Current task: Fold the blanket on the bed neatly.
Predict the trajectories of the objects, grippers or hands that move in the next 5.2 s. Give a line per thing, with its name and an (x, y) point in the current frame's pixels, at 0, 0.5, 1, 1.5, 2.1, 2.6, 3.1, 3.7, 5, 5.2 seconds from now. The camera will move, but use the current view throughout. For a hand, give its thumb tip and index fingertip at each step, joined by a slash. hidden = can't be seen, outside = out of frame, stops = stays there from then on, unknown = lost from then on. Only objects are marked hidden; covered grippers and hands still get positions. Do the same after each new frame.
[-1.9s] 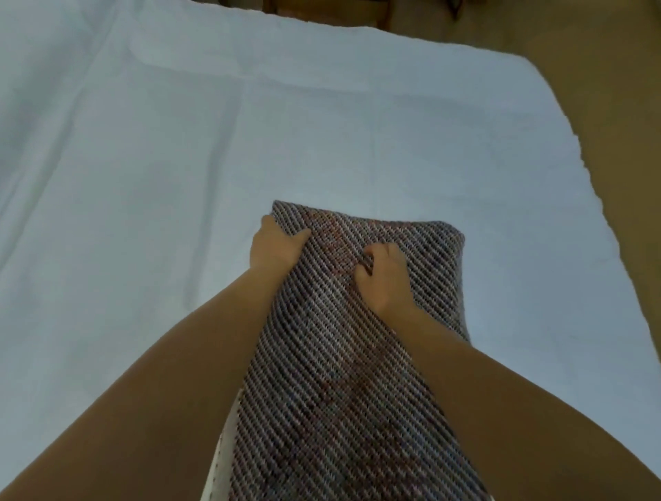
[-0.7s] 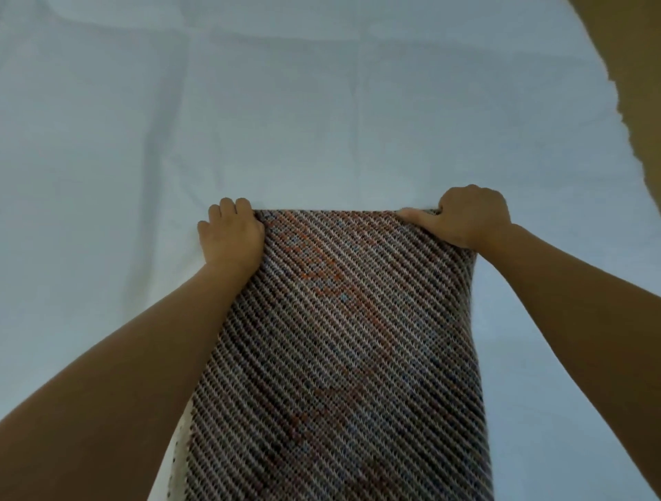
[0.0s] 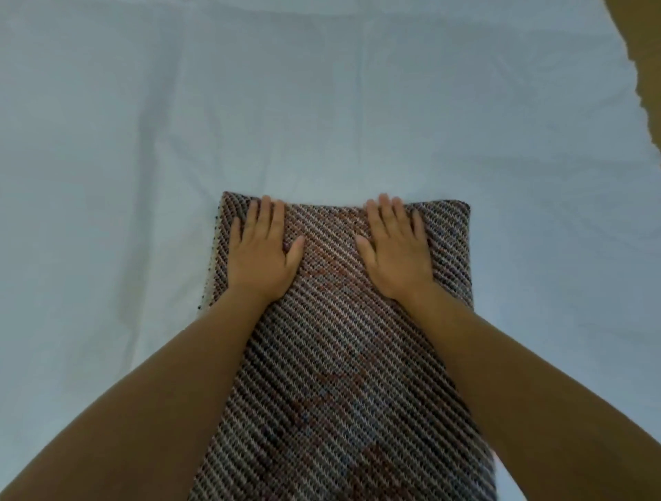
brown striped woven blanket: (341, 346) (340, 387) (345, 389) (340, 399) (345, 429) (344, 378) (346, 396) (348, 361) outside outside
left hand: (298, 234)/(276, 197) (319, 307)/(298, 257) (266, 369)/(216, 328) (303, 494)/(270, 445) outside/(260, 477) outside (330, 419)/(299, 366) (348, 249)/(321, 183) outside outside
right hand: (358, 234)/(372, 197) (317, 294)/(335, 249) (421, 360)/(438, 321) (364, 482)/(377, 429) outside/(409, 478) outside (376, 431)/(384, 372) (354, 232)/(370, 185) outside outside

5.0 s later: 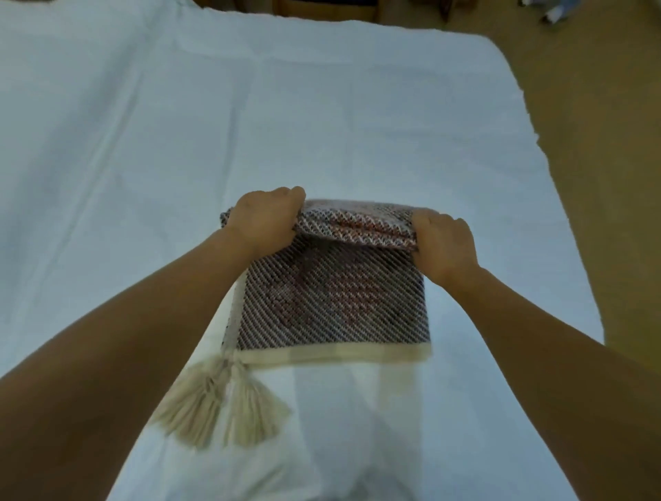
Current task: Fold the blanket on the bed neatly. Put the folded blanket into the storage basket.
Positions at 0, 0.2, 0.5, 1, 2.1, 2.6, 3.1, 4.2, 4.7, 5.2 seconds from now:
brown striped woven blanket: (336, 269) (338, 299) (333, 309) (330, 294) (331, 292) (331, 293) (332, 300) outside outside hidden
left hand: (290, 221)/(288, 210) (279, 313)/(289, 293) (262, 366)/(269, 349) (263, 338)/(263, 324) (292, 290)/(264, 269) (311, 257)/(298, 231) (302, 258)/(248, 242) (642, 500)/(587, 428) outside unknown
right hand: (418, 241)/(414, 220) (420, 313)/(410, 298) (407, 364)/(391, 346) (403, 339)/(391, 323) (367, 289)/(378, 264) (355, 259)/(364, 235) (389, 277)/(419, 259) outside unknown

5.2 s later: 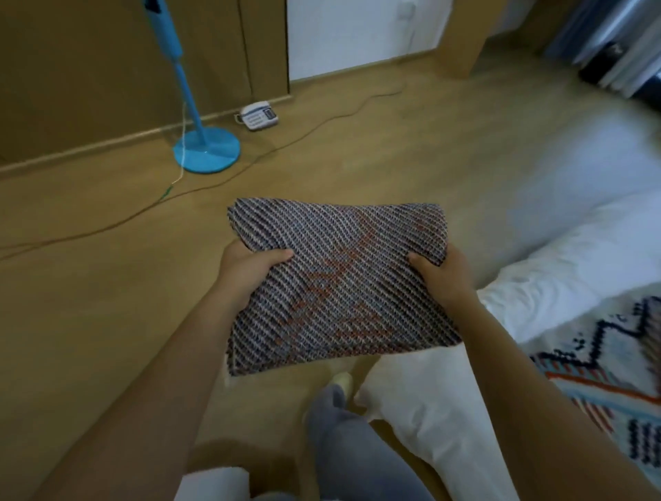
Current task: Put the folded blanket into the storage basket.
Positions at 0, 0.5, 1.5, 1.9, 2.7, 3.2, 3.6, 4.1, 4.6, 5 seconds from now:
brown striped woven blanket: (341, 281) (433, 167) (611, 77) outside outside outside outside outside outside outside
left hand: (295, 245)/(280, 232) (409, 129)/(398, 123) (598, 53)/(587, 52) (652, 35)/(648, 32) outside outside outside outside outside outside
right hand: (409, 249)/(414, 242) (494, 152)/(502, 153) outside outside outside outside outside outside outside outside

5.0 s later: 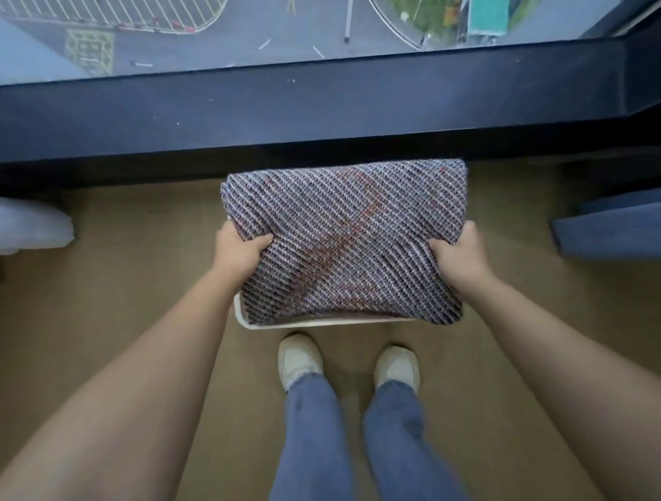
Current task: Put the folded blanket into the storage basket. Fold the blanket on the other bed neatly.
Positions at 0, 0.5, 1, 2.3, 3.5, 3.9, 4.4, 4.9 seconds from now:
brown striped woven blanket: (348, 242) (333, 247) (330, 246) hidden hidden hidden hidden hidden
left hand: (271, 236)/(254, 225) (271, 245)/(250, 226) (310, 301)/(297, 231) unknown
right hand: (431, 237)/(444, 231) (408, 249)/(422, 239) (375, 288)/(370, 215) unknown

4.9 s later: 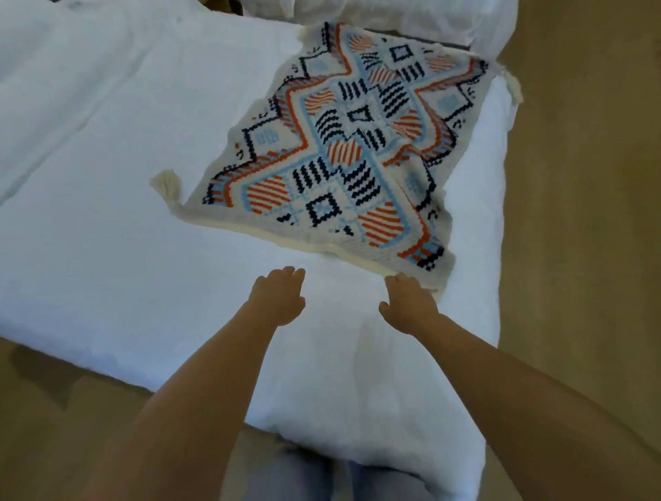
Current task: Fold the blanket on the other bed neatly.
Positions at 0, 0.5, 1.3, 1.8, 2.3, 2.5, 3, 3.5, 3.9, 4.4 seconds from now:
geometric patterned blanket with tassels: (351, 139) (351, 139) (342, 147) (309, 181) (323, 176) (325, 180) (323, 174) (326, 186) (325, 184) (318, 187)
left hand: (302, 291)/(300, 266) (218, 247)/(230, 220) (182, 253)/(189, 233) (108, 333)/(122, 305) (227, 334)/(237, 290) (307, 341)/(316, 297) (324, 330)/(334, 312) (322, 403)/(340, 384) (351, 422)/(368, 392) (493, 333)/(486, 307)
right hand: (382, 297)/(389, 287) (284, 259)/(290, 235) (244, 253)/(240, 248) (191, 330)/(185, 321) (269, 320)/(267, 300) (356, 336)/(364, 306) (414, 337)/(407, 334) (434, 456)/(432, 440) (425, 455)/(433, 425) (572, 363)/(570, 351)

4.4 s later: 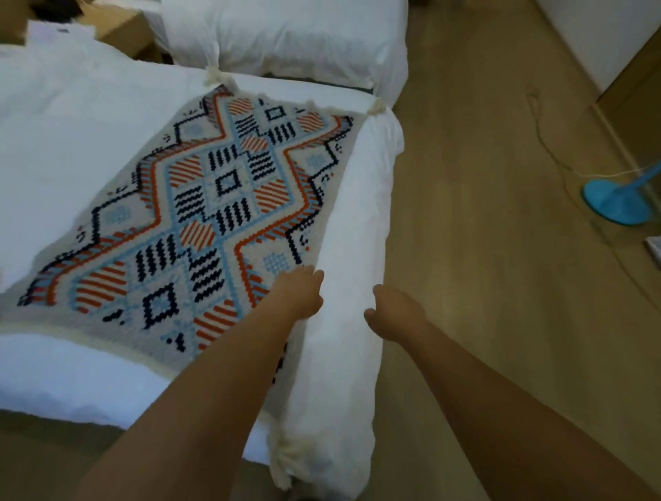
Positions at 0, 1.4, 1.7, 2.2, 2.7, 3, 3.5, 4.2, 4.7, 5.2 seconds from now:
geometric patterned blanket with tassels: (217, 201) (217, 201) (217, 201) (217, 201) (236, 191) (238, 204) (245, 209) (231, 201) (224, 197) (218, 216)
left hand: (317, 290)/(318, 272) (330, 65)/(322, 65) (284, 56)/(272, 59) (246, 83)/(237, 91) (233, 83)/(219, 85) (245, 94)/(227, 97) (287, 98)/(269, 98) (366, 122)/(345, 116) (360, 127)/(346, 124) (342, 169)/(321, 161)
right hand: (371, 303)/(376, 297) (356, 56)/(353, 58) (302, 35)/(299, 40) (231, 68)/(241, 67) (198, 61)/(202, 64) (222, 90)/(216, 87) (267, 102)/(260, 101) (343, 118)/(344, 120) (348, 117)/(351, 122) (323, 151)/(325, 154)

